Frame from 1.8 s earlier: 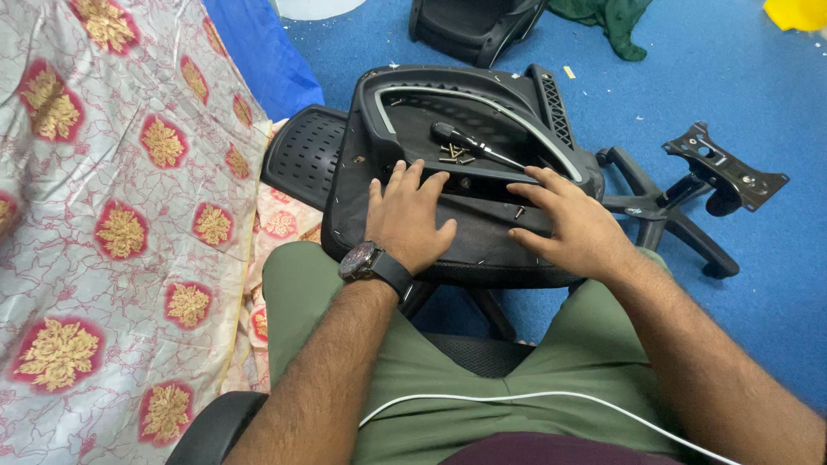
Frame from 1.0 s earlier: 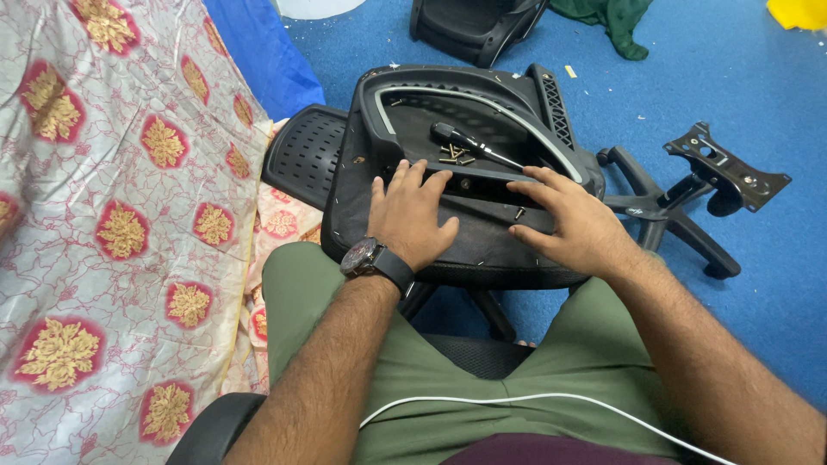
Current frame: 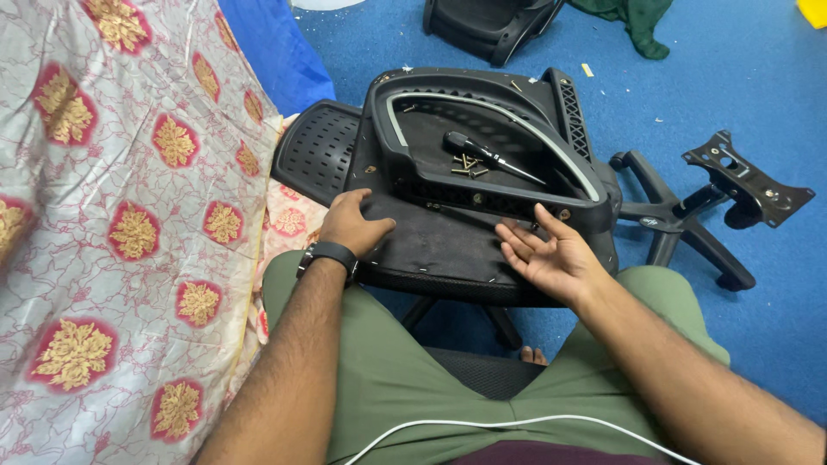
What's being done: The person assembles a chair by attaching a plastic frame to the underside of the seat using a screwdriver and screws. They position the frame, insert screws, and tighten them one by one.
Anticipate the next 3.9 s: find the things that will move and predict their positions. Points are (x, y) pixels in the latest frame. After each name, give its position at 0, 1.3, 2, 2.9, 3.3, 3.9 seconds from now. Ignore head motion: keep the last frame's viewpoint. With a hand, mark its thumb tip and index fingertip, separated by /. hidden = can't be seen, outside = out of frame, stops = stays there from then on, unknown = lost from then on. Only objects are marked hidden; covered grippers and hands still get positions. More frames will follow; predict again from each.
black plastic loop armrest: (478, 198) (502, 191) (403, 66) (339, 172) (343, 173) (355, 186)
left hand: (390, 223)/(364, 189) (487, 201)/(489, 168) (393, 93)/(370, 77) (354, 190)/(356, 184) (360, 198)/(355, 177) (380, 216)/(356, 186)
right hand: (540, 207)/(531, 213) (568, 198)/(556, 198) (508, 210)/(502, 183) (478, 306)/(467, 233) (515, 304)/(474, 237) (572, 293)/(515, 246)

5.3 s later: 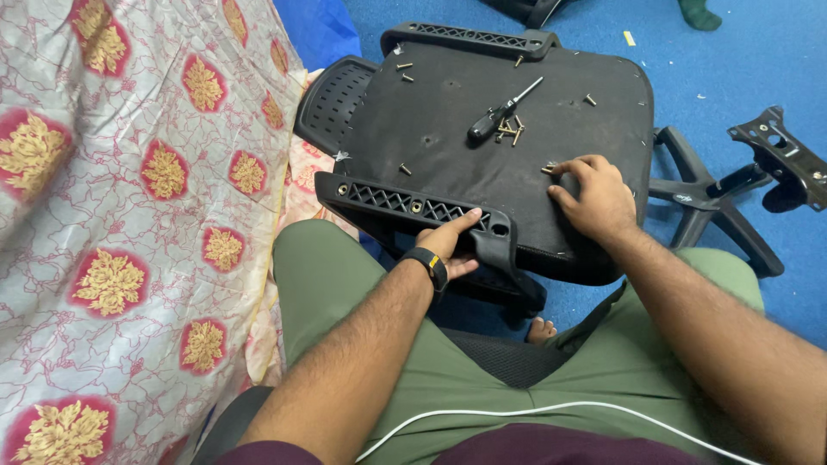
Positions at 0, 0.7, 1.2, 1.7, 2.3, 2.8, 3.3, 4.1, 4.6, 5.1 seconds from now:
black plastic loop armrest: (416, 205) (439, 214) (454, 220) (453, 222) (450, 206) (454, 203) (459, 211) (459, 211) stops
black chair seat: (498, 139) (494, 139) (492, 124) stops
small brass screw: (548, 169) (557, 185) (563, 172) (563, 175) (561, 177) (560, 184) (560, 185) (546, 178) (541, 190) (542, 193)
left hand: (477, 212)/(467, 233) (502, 210)/(493, 231) (519, 252)/(487, 251) (488, 240)/(497, 204) (486, 222)/(486, 193) (493, 216)/(487, 191) (507, 224)/(504, 191) (519, 232)/(511, 202) (523, 230)/(512, 205) (528, 229)/(514, 201)
right hand: (552, 192)/(557, 175) (556, 193)/(555, 186) (558, 188)/(560, 182) (553, 193)/(553, 186) (553, 193)/(551, 188) (553, 198)/(550, 194) (558, 205)/(556, 201) (567, 196)/(561, 195) (554, 208)/(547, 209) (550, 209)/(549, 207)

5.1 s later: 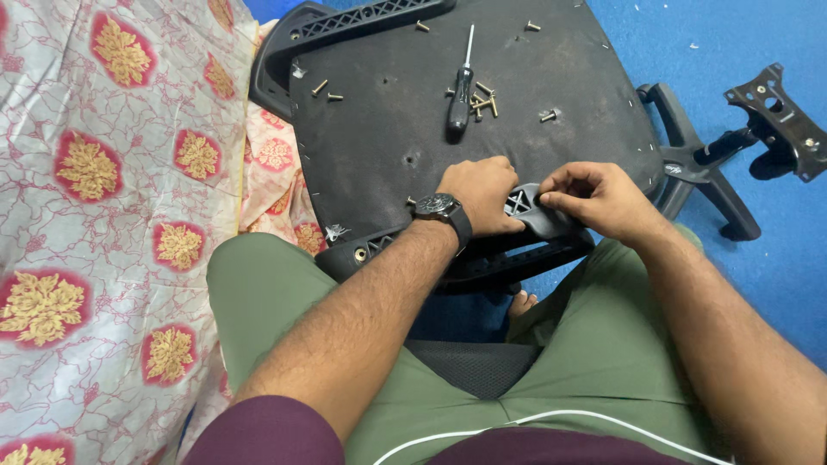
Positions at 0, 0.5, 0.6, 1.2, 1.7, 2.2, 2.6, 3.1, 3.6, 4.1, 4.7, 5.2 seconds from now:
black plastic loop armrest: (447, 226) (452, 223) (452, 223) (452, 223) (452, 223) (439, 210) (440, 211) (438, 208) (434, 206) stops
black-handled screwdriver: (463, 84) (468, 76) (468, 81) (452, 68) (586, 127) (651, 119) (628, 142) (619, 143) (616, 144) (596, 152) (605, 149) (594, 151)
left hand: (522, 226)/(505, 192) (484, 125)/(482, 95) (478, 128)/(478, 110) (433, 83)/(430, 72) (573, 114)/(559, 79) (528, 222)/(527, 167) (489, 215)/(525, 155) (500, 201)/(523, 155) (498, 199)/(520, 156) (494, 205)/(521, 156) (490, 212)/(523, 157) (491, 203)/(516, 158)
right hand: (547, 200)/(545, 196) (546, 203)/(544, 198) (547, 203)/(545, 196) (558, 183)/(560, 152) (576, 156)/(578, 88) (620, 111)/(719, 29) (605, 135)/(673, 60) (596, 137)/(662, 69) (594, 134)/(660, 63) (572, 145)/(624, 78) (579, 136)/(648, 75) (576, 142)/(616, 86)

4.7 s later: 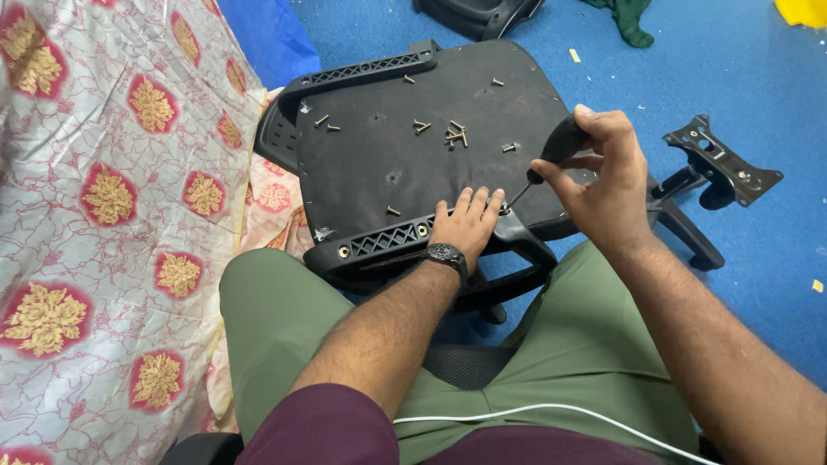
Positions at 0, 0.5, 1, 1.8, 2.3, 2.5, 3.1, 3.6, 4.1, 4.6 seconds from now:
right hand: (537, 163)/(578, 113) (533, 166)/(555, 121) (527, 151)/(560, 122) (536, 147)/(569, 123) (539, 145)/(581, 126) (549, 156)/(576, 134) (539, 144)/(576, 118) (525, 143)/(568, 138) (549, 159)/(569, 139) (537, 149)/(572, 126)

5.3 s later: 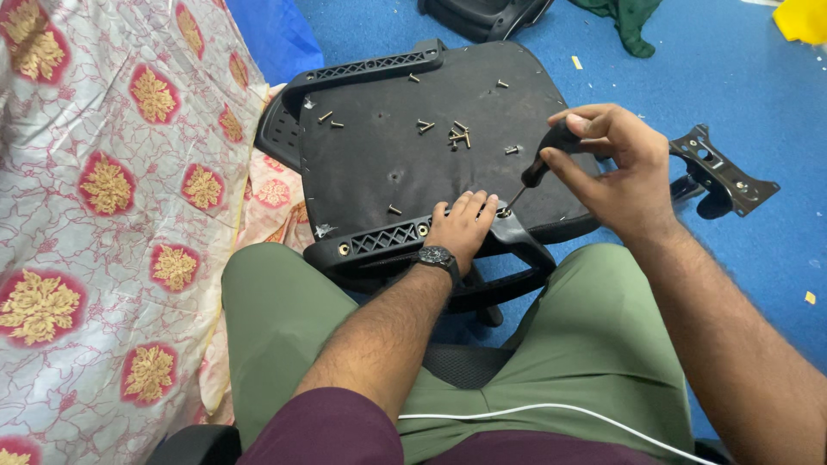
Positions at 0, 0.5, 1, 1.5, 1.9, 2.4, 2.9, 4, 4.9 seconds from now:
right hand: (545, 154)/(573, 139) (537, 149)/(576, 128) (551, 157)/(578, 140) (544, 148)/(574, 129) (541, 156)/(569, 139) (535, 150)/(577, 133) (542, 149)/(580, 144) (538, 150)/(590, 136) (553, 157)/(585, 148)

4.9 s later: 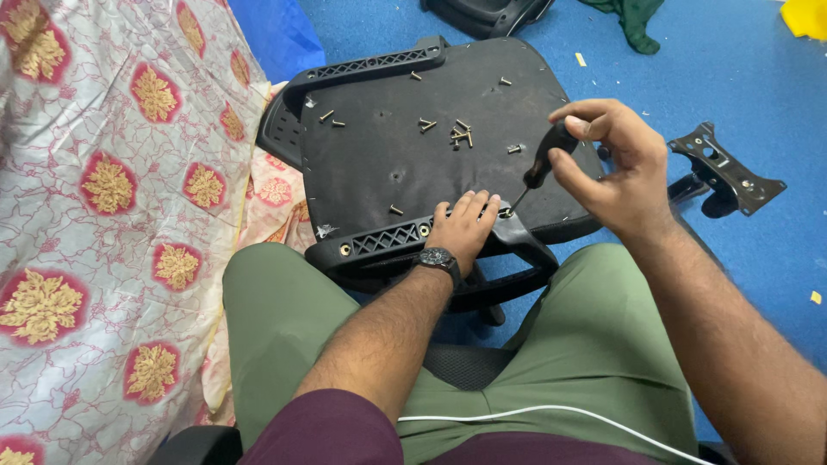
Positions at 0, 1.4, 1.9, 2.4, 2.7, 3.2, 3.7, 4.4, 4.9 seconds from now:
right hand: (554, 158)/(587, 149) (541, 147)/(588, 136) (552, 153)/(585, 145) (560, 157)/(589, 145) (569, 164)/(588, 142) (560, 147)/(589, 132) (552, 147)/(586, 131) (558, 148)/(594, 142) (547, 156)/(586, 145)

